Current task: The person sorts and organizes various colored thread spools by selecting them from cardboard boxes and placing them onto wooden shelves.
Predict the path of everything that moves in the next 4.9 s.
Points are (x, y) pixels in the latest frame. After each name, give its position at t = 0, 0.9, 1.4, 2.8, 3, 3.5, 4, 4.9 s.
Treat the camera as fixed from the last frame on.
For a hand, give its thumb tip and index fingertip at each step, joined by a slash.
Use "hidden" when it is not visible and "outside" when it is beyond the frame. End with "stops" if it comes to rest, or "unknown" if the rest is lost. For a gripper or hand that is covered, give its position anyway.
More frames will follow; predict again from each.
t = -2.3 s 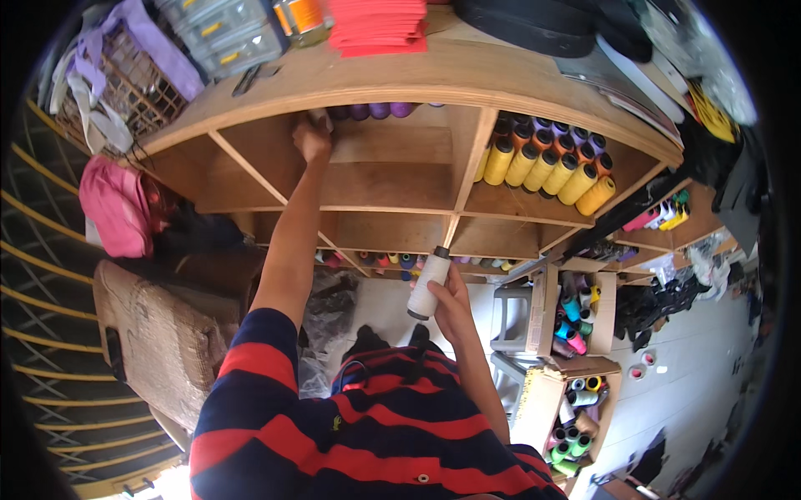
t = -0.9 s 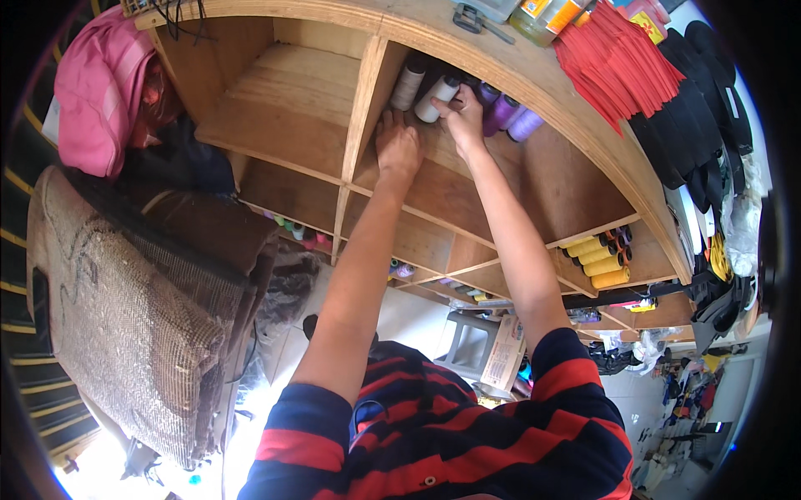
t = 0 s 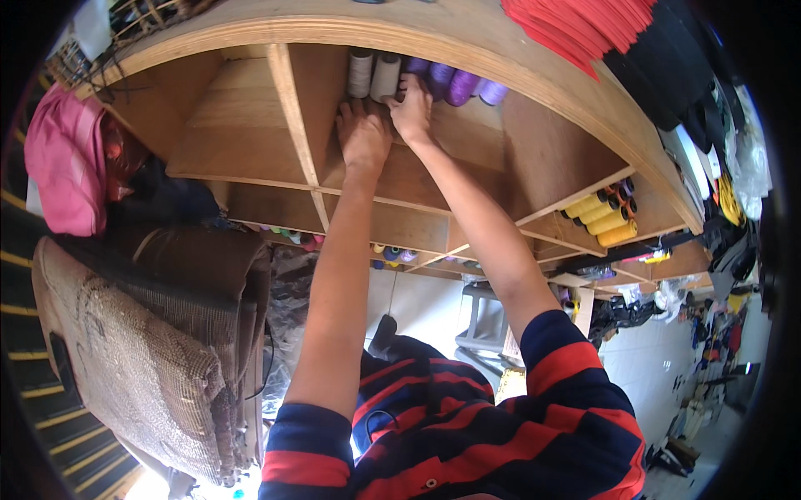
white thread spool: hidden hidden hidden (541, 429) (540, 418) (544, 410) (571, 400) (584, 403)
white thread spool: hidden hidden hidden hidden hidden (551, 293) (592, 347) (563, 389)
left hand: (383, 123)/(367, 107) (375, 132)/(373, 128) (498, 313)/(494, 309) (518, 293)/(519, 286) (512, 287)/(514, 281) (543, 287)/(541, 280) (587, 328)/(579, 328) (556, 394)/(555, 376)
right hand: (386, 95)/(401, 78) (479, 409)/(479, 407) (468, 432)/(468, 429) (556, 431)/(557, 421) (554, 421)/(553, 411) (561, 406)/(554, 401) (578, 399)/(575, 387) (570, 397)/(569, 380)

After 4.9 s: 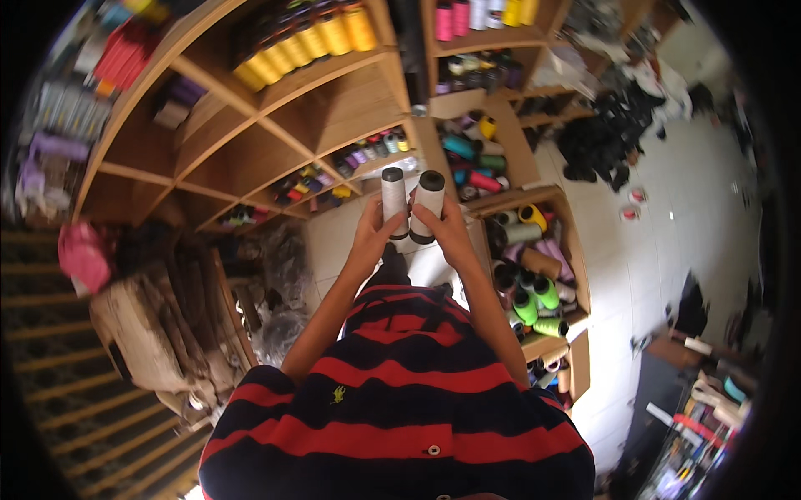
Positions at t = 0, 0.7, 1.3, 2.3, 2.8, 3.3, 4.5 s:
beige thread spool: (175, 111) (175, 111) (175, 111) (182, 106) (192, 106) (172, 165) (174, 177)
white thread spool: (427, 206) (185, 153) (159, 136) (153, 152) (166, 125) (150, 136) (142, 137)
white thread spool: (394, 203) (216, 139) (224, 114) (219, 121) (231, 79) (213, 91) (213, 91)
left hand: (402, 215)/(397, 195) (195, 155)/(190, 149) (198, 132)/(190, 125) (170, 111)/(168, 101) (175, 98)/(178, 94) (160, 167)/(156, 160) (169, 179)/(167, 171)
right hand: (413, 209)/(414, 191) (201, 152)/(213, 133) (186, 123)/(184, 106) (185, 131)/(175, 125) (190, 87)/(183, 74) (178, 95)/(180, 87) (168, 101)/(169, 92)

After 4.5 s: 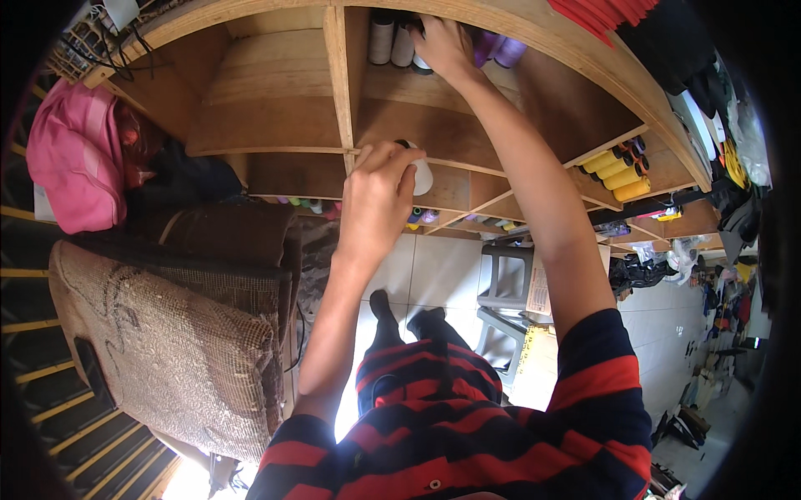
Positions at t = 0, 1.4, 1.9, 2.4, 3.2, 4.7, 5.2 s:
beige thread spool: (416, 171) (405, 42) stops
white thread spool: (423, 56) (467, 63) (457, 51) (455, 51) (457, 49) (430, 46) (430, 48)
white thread spool: (403, 45) (403, 45) (403, 45) (403, 45) (417, 52) (393, 100) (424, 86)
left hand: (409, 169)/(419, 155) (425, 105)/(427, 94) (431, 113)/(426, 103) (427, 95)/(422, 74) (431, 52)/(426, 32) (409, 67)/(399, 71) (440, 53)/(424, 41)
right hand: (413, 23)/(419, 13) (440, 71)/(467, 59) (429, 61)/(462, 52) (429, 67)/(456, 54) (435, 65)/(456, 53) (418, 64)/(440, 50) (422, 101)/(431, 81)

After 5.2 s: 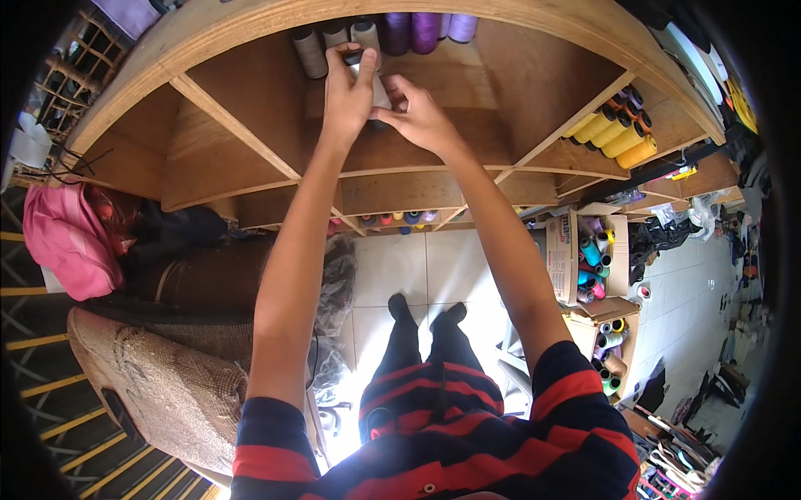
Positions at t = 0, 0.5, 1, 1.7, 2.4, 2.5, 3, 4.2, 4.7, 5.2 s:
white thread spool: (372, 90) (394, 44) (399, 51) (380, 45) (380, 45) (380, 45) (380, 45) hidden hidden hidden
right hand: (368, 108)/(378, 82) (386, 65)/(410, 45) (385, 60)/(404, 38) (475, 193)/(489, 169) (599, 375)/(601, 370) (600, 379)/(603, 374) (584, 410)/(584, 406) (594, 396)/(596, 390) (591, 395)/(595, 389) (587, 392)/(590, 391)

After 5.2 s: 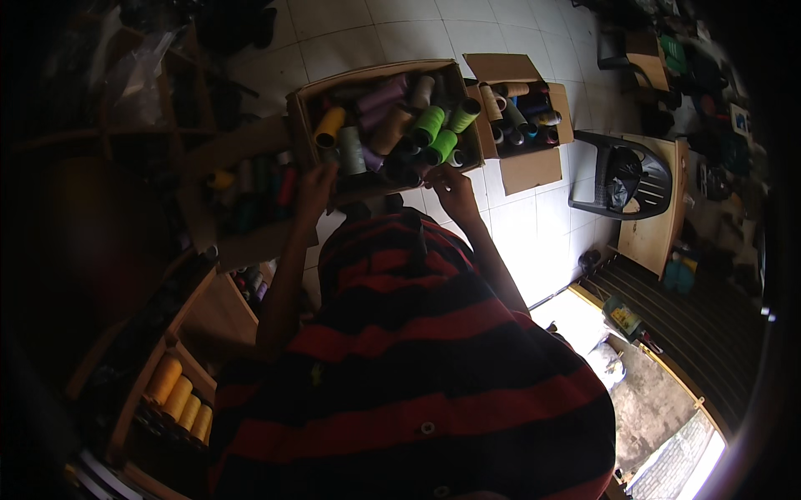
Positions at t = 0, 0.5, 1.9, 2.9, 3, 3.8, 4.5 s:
off-white thread spool: (456, 157) (456, 157) (456, 157) (442, 164) (445, 162) (479, 144) (459, 154)
left hand: (333, 167)/(336, 179) (341, 174)/(339, 171) (380, 200)/(372, 191) (310, 170)/(293, 170) (311, 166)/(294, 165) (413, 178)/(411, 178) (411, 183)/(405, 173)
right hand: (431, 180)/(429, 175) (437, 181)/(432, 174) (486, 164)/(483, 160) (445, 170)/(442, 153) (447, 171)/(443, 152) (491, 141)/(495, 133) (466, 147)/(466, 139)

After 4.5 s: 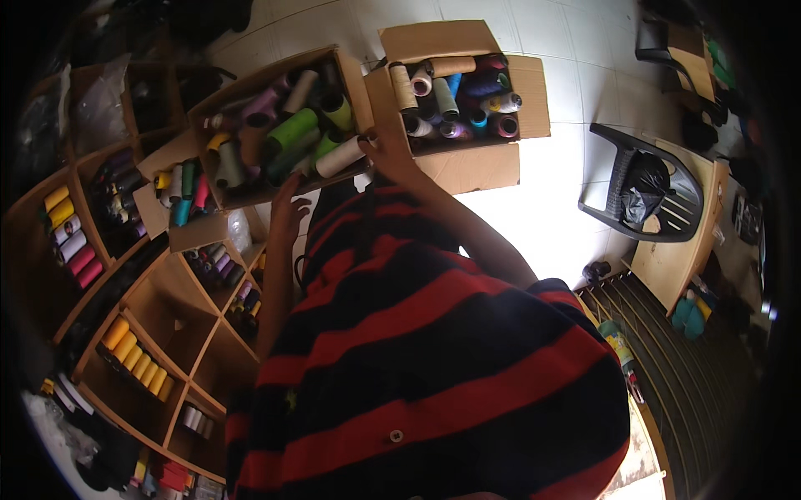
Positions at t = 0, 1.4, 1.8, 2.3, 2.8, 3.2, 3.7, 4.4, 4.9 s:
off-white thread spool: (342, 156) (359, 136) (283, 221) (256, 355) (255, 412) (257, 422) (262, 439) (268, 417) (302, 408)
white thread spool: hidden (276, 199) (264, 218) (251, 347) (291, 402) (274, 420) (279, 454) (272, 430) (300, 418)
left hand: (298, 187)/(300, 174) (270, 216)/(268, 206) (267, 242)/(265, 224) (261, 356)/(253, 339) (296, 413)/(290, 390) (283, 434)/(273, 407) (292, 464)/(278, 445) (281, 446)/(273, 414) (301, 432)/(294, 402)
right hand: (361, 145)/(367, 134) (362, 94)/(341, 109) (271, 234)/(254, 212) (253, 362)/(240, 354) (246, 423)/(243, 414) (256, 432)/(252, 415) (267, 416)/(278, 409) (276, 411)/(282, 403) (267, 390)/(276, 382)

